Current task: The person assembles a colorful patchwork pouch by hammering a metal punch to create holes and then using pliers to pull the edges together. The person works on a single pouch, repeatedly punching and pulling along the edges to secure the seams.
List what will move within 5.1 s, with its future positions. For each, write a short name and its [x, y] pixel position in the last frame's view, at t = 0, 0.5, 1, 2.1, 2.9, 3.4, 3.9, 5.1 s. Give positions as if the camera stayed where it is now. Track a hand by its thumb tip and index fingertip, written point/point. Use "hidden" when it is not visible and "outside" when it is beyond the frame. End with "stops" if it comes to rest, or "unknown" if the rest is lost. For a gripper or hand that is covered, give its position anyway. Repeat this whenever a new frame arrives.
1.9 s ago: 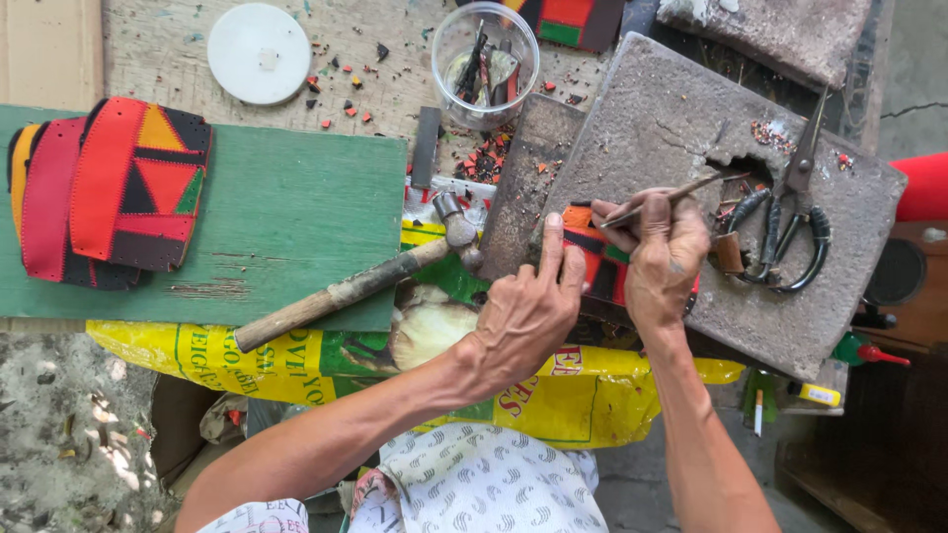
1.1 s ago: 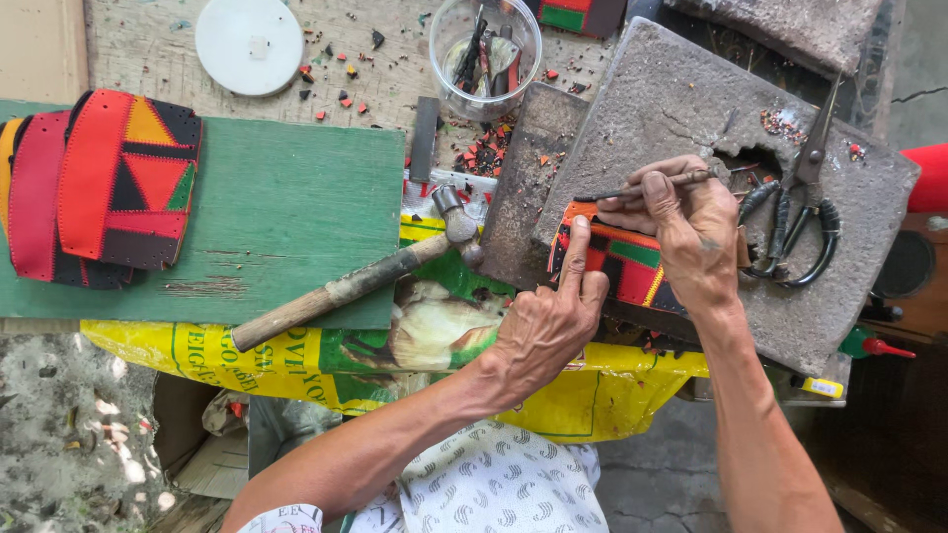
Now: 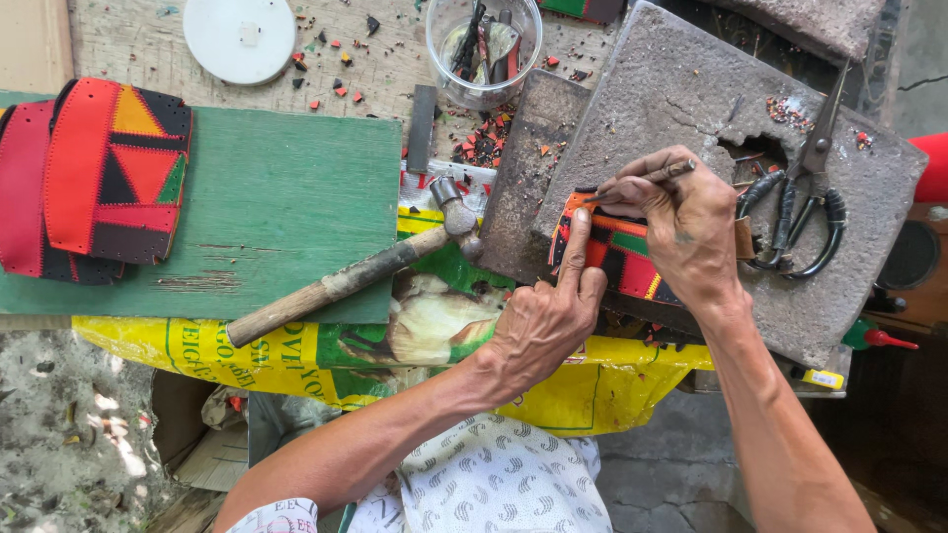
wooden-handled ball-peen hammer: [360, 274] [360, 274] [360, 274] [462, 177] [717, 126] [623, 161] hidden [360, 249]
slim metal hole punch: [646, 181] [641, 183] [633, 188] [640, 180] [637, 166] [638, 162] [629, 159] [628, 167]
left hand: [580, 281]/[569, 285] [580, 282]/[569, 285] [579, 282]/[569, 284] [470, 204]/[444, 191] [710, 164]/[658, 126] [603, 173]/[557, 164] [705, 96]/[675, 73] [433, 235]/[417, 203]
right hand: [631, 175]/[627, 182] [625, 179]/[624, 185] [607, 186]/[618, 190] [611, 180]/[618, 183] [612, 172]/[614, 171] [605, 172]/[614, 176] [607, 166]/[616, 175] [608, 172]/[605, 164]

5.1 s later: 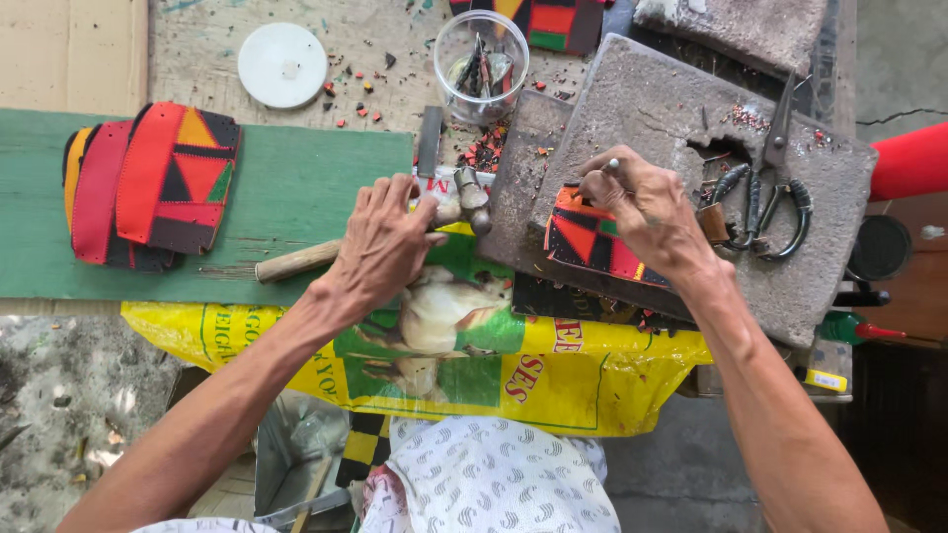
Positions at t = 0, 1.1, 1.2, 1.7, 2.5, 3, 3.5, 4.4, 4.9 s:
slim metal hole punch: [609, 172] hidden hidden hidden [633, 159] [630, 154] [638, 127] [733, 127] [733, 127]
patchwork pouch with green square and punched edges: [607, 241] [581, 261] [571, 270] [516, 298] [163, 179] stops
patchwork pouch with zipper slot and yellow triangle: [545, 21] [545, 21] [545, 21] [545, 21] [545, 21] outside [559, 74] [537, 189] [532, 199]
left hand: [441, 237]/[428, 208] [586, 230]/[581, 192] [579, 228]/[583, 198] [537, 221]/[548, 233] [405, 34]/outside outside [527, 97]/[539, 66] [515, 167]/[527, 152] [515, 150]/[525, 141]
right hand: [592, 177]/[589, 171] [632, 180]/[609, 186] [618, 194]/[602, 196] [567, 229]/[564, 216] [638, 172]/[642, 145] [626, 177]/[632, 150] [650, 153]/[635, 130] [550, 220]/[563, 179] [585, 200]/[569, 176]

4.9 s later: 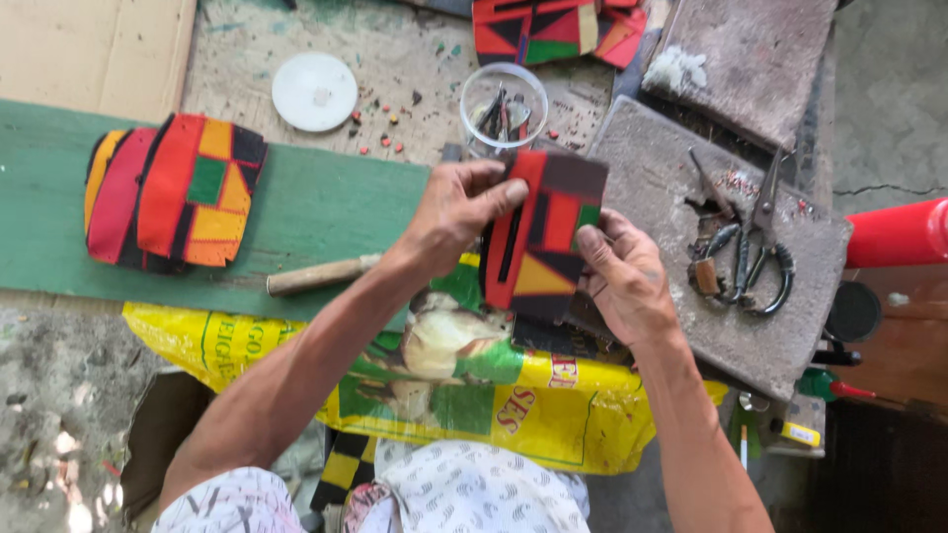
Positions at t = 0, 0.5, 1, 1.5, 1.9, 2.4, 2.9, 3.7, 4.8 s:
patchwork pouch with zipper slot and yellow triangle: [542, 232] [557, 211] [543, 236] [559, 243] [513, 171] [499, 206] [547, 232] [523, 228] [546, 249]
left hand: [524, 188]/[533, 181] [527, 184]/[527, 169] [525, 190]/[531, 176] [530, 212]/[540, 189] [525, 210]/[519, 165] [507, 237]/[493, 195] [473, 237]/[507, 219] [469, 208]/[481, 198] [465, 207]/[494, 195]
right hand: [586, 238]/[571, 215] [554, 259]/[548, 231] [566, 253]/[561, 234] [580, 249]/[590, 229] [624, 225]/[635, 185] [557, 247]/[567, 218] [592, 246]/[605, 217] [573, 249]/[583, 216] [597, 267]/[597, 245]

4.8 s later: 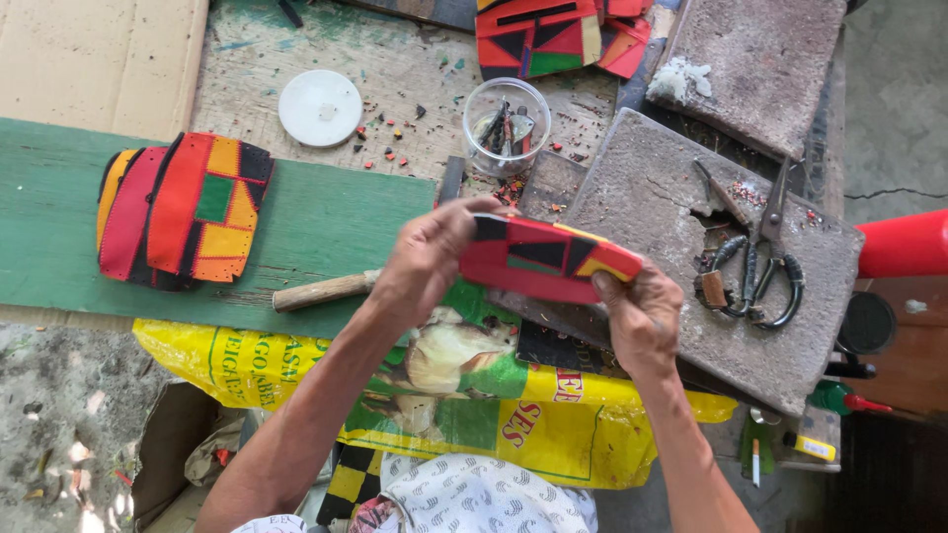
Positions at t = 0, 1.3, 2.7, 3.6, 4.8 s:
patchwork pouch with zipper slot and yellow triangle: [545, 259] [599, 262] [609, 289] [562, 213] [515, 273]
large black-handled scissors: [764, 246] [764, 246] [764, 246] [764, 246] [747, 232]
left hand: [464, 218]/[492, 205] [501, 217]/[506, 209] [553, 319]/[563, 278] [566, 245]/[567, 211] [533, 242]/[536, 223]
right hand: [597, 275]/[596, 253] [652, 280]/[645, 274] [677, 291]/[673, 269] [588, 275]/[579, 265] [740, 280]/[763, 262]

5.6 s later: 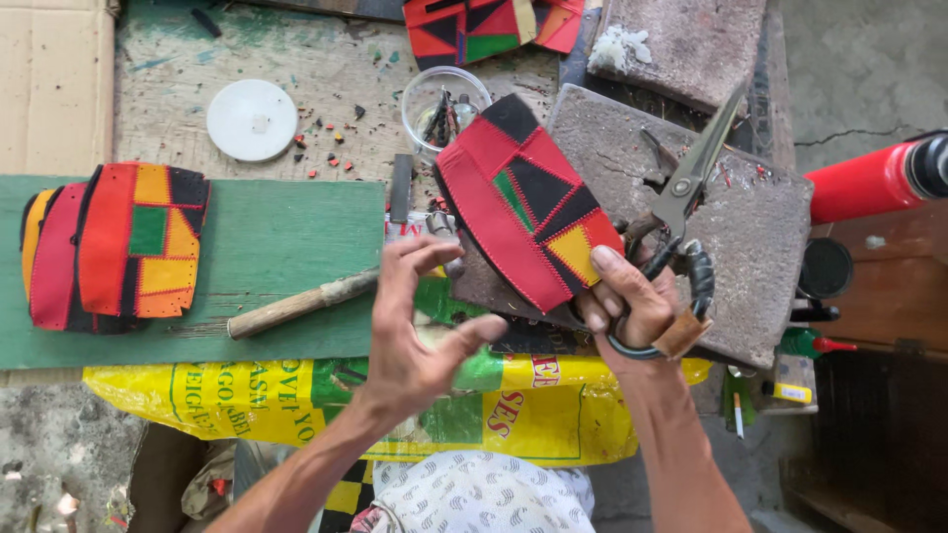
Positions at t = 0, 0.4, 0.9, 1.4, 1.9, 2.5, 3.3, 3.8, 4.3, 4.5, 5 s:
patchwork pouch with zipper slot and yellow triangle: [529, 203] [467, 285] [474, 196] [505, 214] [491, 217] [479, 209] [485, 209] [487, 208] [488, 208] stops
large black-handled scissors: [674, 215] [584, 252] [575, 303] [624, 236] [616, 221] [546, 327] [536, 315] [544, 313] [549, 314] [550, 314] [558, 319]
left hand: [503, 320]/[457, 240] [494, 286]/[534, 260] [499, 222]/[518, 221] [508, 229]/[534, 237] [509, 238]/[543, 247] [515, 228]/[526, 228] [528, 229]/[521, 211] [528, 230]/[522, 216] [527, 229]/[521, 219] [530, 231]/[527, 223] [531, 237]/[527, 224]
right hand: [600, 255]/[622, 262] [570, 287]/[592, 304] [538, 333]/[551, 341] [559, 272]/[570, 264] [571, 258]/[578, 262] [539, 363]/[537, 365] [523, 347]/[527, 351] [535, 355]/[533, 360] [541, 363]/[537, 366] [542, 363]/[538, 370] [543, 353]/[548, 380]

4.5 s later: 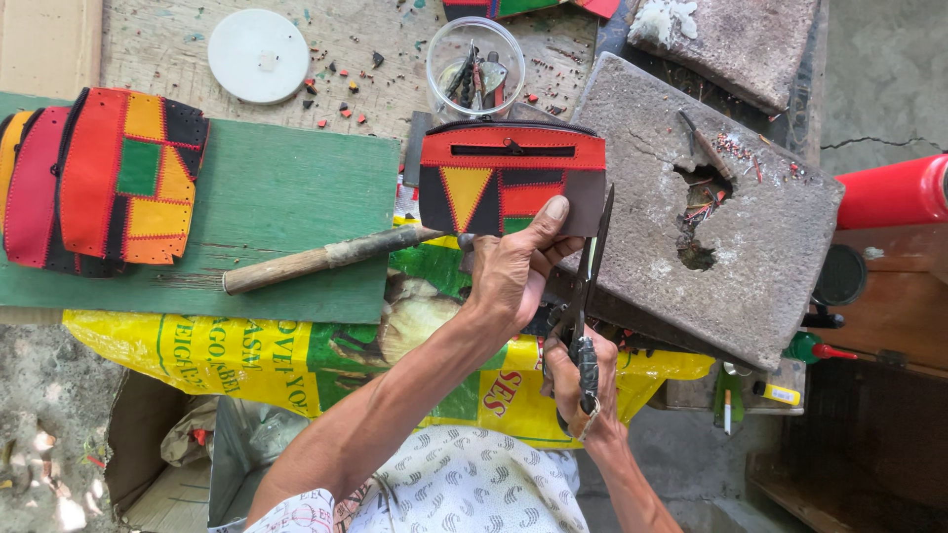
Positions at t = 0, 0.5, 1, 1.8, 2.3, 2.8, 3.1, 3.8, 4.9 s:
patchwork pouch with zipper slot and yellow triangle: [512, 179] [517, 183] [522, 185] [602, 210] [602, 210] [605, 212] [607, 210] [615, 211] [612, 217]
large black-handled scissors: [582, 299] [588, 305] [699, 264] [768, 259] [752, 236] stops
flat gray metal bar: [415, 144] [415, 144] [415, 144] [415, 144] [415, 144] [415, 138] [426, 129] [491, 170] [533, 184]
left hand: [557, 207]/[554, 199] [557, 214]/[553, 200] [563, 215]/[565, 216] [470, 218]/[470, 195] [480, 211]/[482, 189] [419, 150]/[388, 131] [427, 143]/[409, 125] [486, 175]/[501, 148] [530, 186]/[520, 174]
right hand: [553, 346]/[548, 352] [554, 335]/[557, 363] [650, 300]/[663, 321] [734, 190]/[736, 190] [711, 161]/[723, 146] [618, 225]/[677, 182] [621, 217]/[662, 174] [627, 225]/[668, 186] [625, 230]/[657, 187]

